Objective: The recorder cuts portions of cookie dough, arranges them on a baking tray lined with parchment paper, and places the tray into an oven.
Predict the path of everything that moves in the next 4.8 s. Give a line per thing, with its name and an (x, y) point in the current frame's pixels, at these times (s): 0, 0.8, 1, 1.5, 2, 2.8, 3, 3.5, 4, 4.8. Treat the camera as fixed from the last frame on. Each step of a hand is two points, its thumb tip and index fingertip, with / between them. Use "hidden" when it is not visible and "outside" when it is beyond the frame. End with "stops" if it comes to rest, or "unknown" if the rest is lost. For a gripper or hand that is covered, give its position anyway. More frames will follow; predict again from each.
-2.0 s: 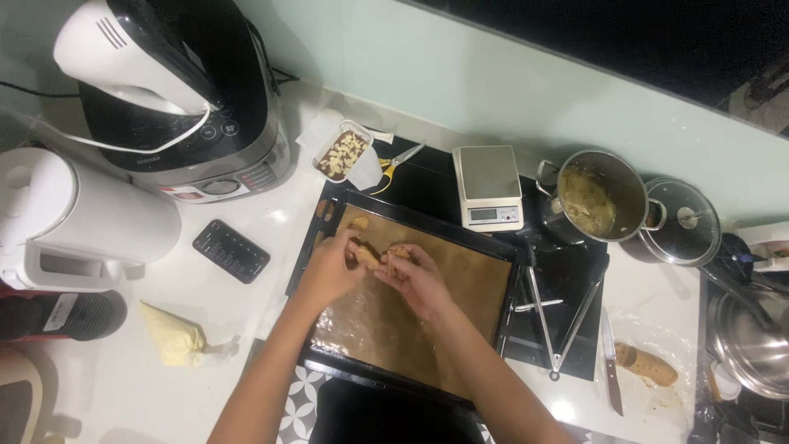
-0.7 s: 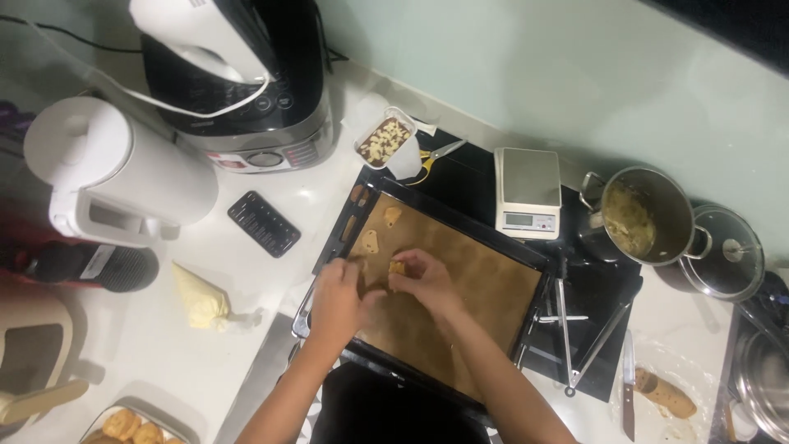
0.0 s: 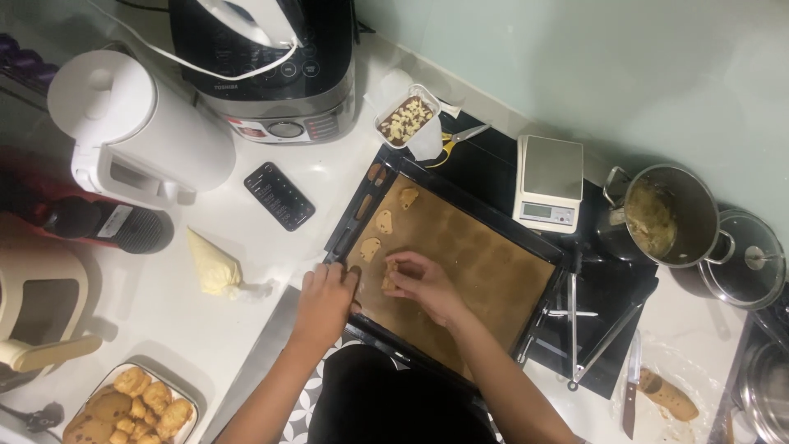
stack of cookie dough slices: (391, 277) (460, 245) (466, 239) (456, 232) stops
cookie dough slice: hidden (434, 221) (434, 216) (436, 205) stops
left hand: (357, 303)/(357, 268) (435, 226)/(443, 194) (433, 220)/(448, 194) (407, 222)/(398, 207) (402, 220)/(390, 209) (384, 239)/(368, 225) (378, 260)/(361, 248) (360, 286)/(340, 282) (364, 282)/(346, 275) (388, 263)/(362, 254)
right hand: (393, 273)/(388, 262) (460, 255)/(462, 234) (455, 249)/(464, 228) (449, 241)/(469, 213) (447, 237)/(469, 210) (442, 228)/(463, 201) (431, 229)/(443, 207) (366, 259)/(370, 224) (371, 246)/(381, 217) (424, 266)/(443, 243)

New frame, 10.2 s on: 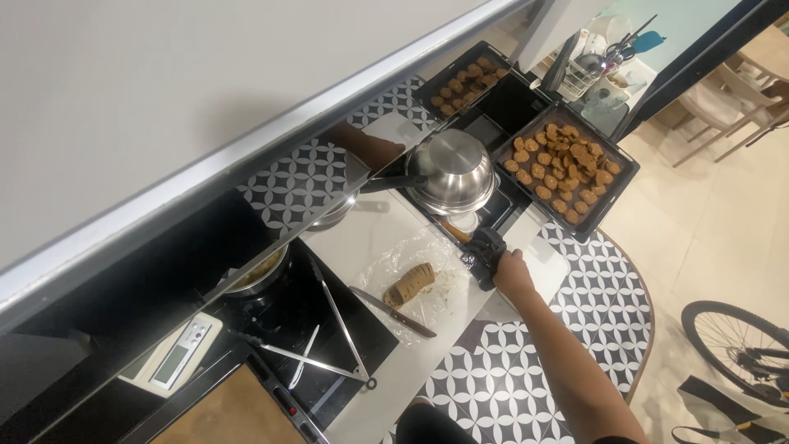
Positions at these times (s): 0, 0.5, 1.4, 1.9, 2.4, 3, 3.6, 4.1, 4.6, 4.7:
stack of cookie dough slices: (420, 276) (417, 280) (429, 249) (314, 392) outside outside outside outside outside outside
right hand: (500, 274)/(505, 261) (436, 296)/(419, 271) (447, 213)/(424, 233) (319, 391)/(299, 396) outside outside outside outside outside outside

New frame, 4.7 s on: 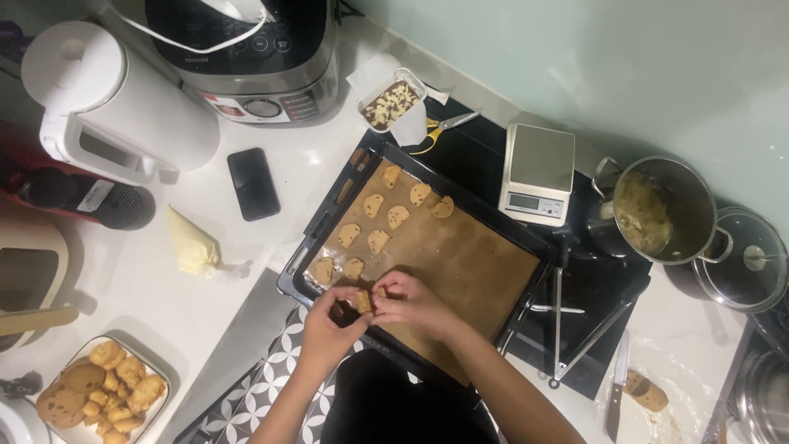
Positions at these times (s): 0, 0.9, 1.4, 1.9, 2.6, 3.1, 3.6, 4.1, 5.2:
stack of cookie dough slices: (365, 301) (384, 289) (395, 283) (395, 283) hidden hidden hidden hidden hidden
stack of cookie dough slices: (646, 392) (646, 392) (646, 392) (656, 400) (445, 281) (407, 259) (386, 290) (400, 319) (409, 302)
left hand: (369, 316)/(356, 294) (382, 284)/(372, 265) (648, 409)/(654, 384) (647, 406)/(665, 389) (485, 303)/(469, 284) (429, 281)/(415, 250) (411, 303)/(405, 272) (409, 332)/(410, 304) (425, 315)/(405, 294)
right hand: (377, 302)/(374, 289) (416, 298)/(442, 272) outside/(723, 443) (672, 427)/(694, 405) (716, 414)/(701, 394) (472, 283)/(476, 278) (417, 267)/(430, 256) (415, 314)/(429, 302) (438, 275)/(450, 270)

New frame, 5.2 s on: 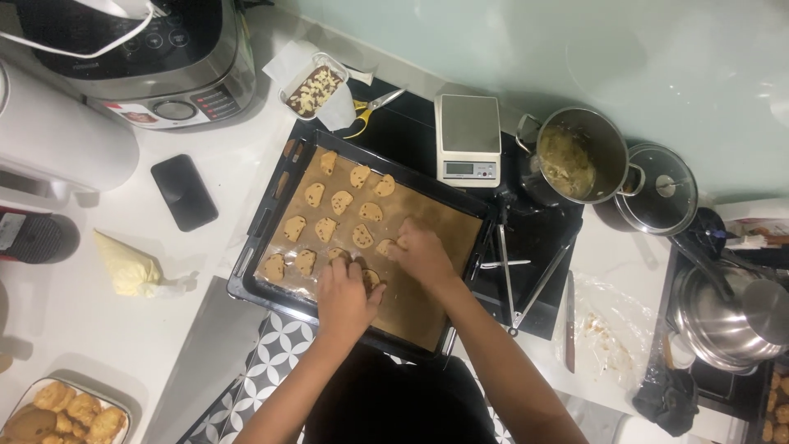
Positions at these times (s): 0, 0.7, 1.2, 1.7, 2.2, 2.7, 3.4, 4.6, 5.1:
stack of cookie dough slices: (370, 280) (363, 295) (358, 306) stops
wooden-handled knife: (571, 322) (571, 322) (571, 322) (585, 316) (605, 323) stops
clear plastic wrap: (609, 331) (609, 331) (609, 331) (632, 349) (638, 350) (707, 352) outside outside hidden
dark cloth: (667, 397) (667, 397) (667, 397) (667, 397) (667, 397) (667, 397) (667, 397) (667, 397) (695, 406)
left hand: (383, 287)/(359, 270) (417, 269)/(395, 241) (590, 366)/(589, 354) (589, 361)/(588, 349) (633, 357)/(650, 336) (705, 372)/(710, 366) outside (647, 394)/(641, 386) outside/(723, 410)
right hand: (390, 247)/(401, 241) (438, 257)/(443, 240) (629, 360)/(646, 350) (675, 386)/(682, 367) (660, 373)/(662, 365) outside outside outside outside

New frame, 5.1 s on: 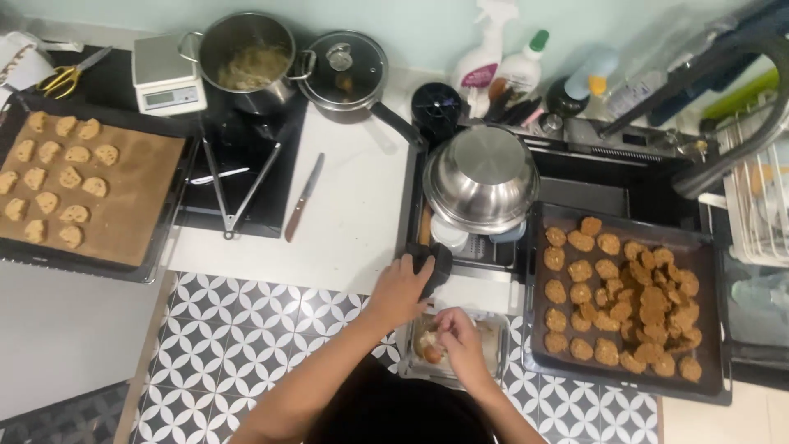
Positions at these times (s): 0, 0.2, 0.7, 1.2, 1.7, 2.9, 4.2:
dark cloth: (428, 265) (412, 255) (322, 206) (451, 302) (339, 209) (470, 268) (593, 216)
left hand: (427, 304)/(429, 254) (404, 283)/(396, 243) (337, 232)/(318, 206) (450, 330)/(444, 301) (348, 205)/(338, 193) (461, 246)/(481, 250) (584, 229)/(577, 218)
right hand: (441, 336)/(446, 330) (440, 327)/(445, 320) (435, 353)/(437, 348) (466, 382)/(467, 372) (487, 402)/(480, 401) (520, 301)/(497, 284) (619, 231)/(615, 207)

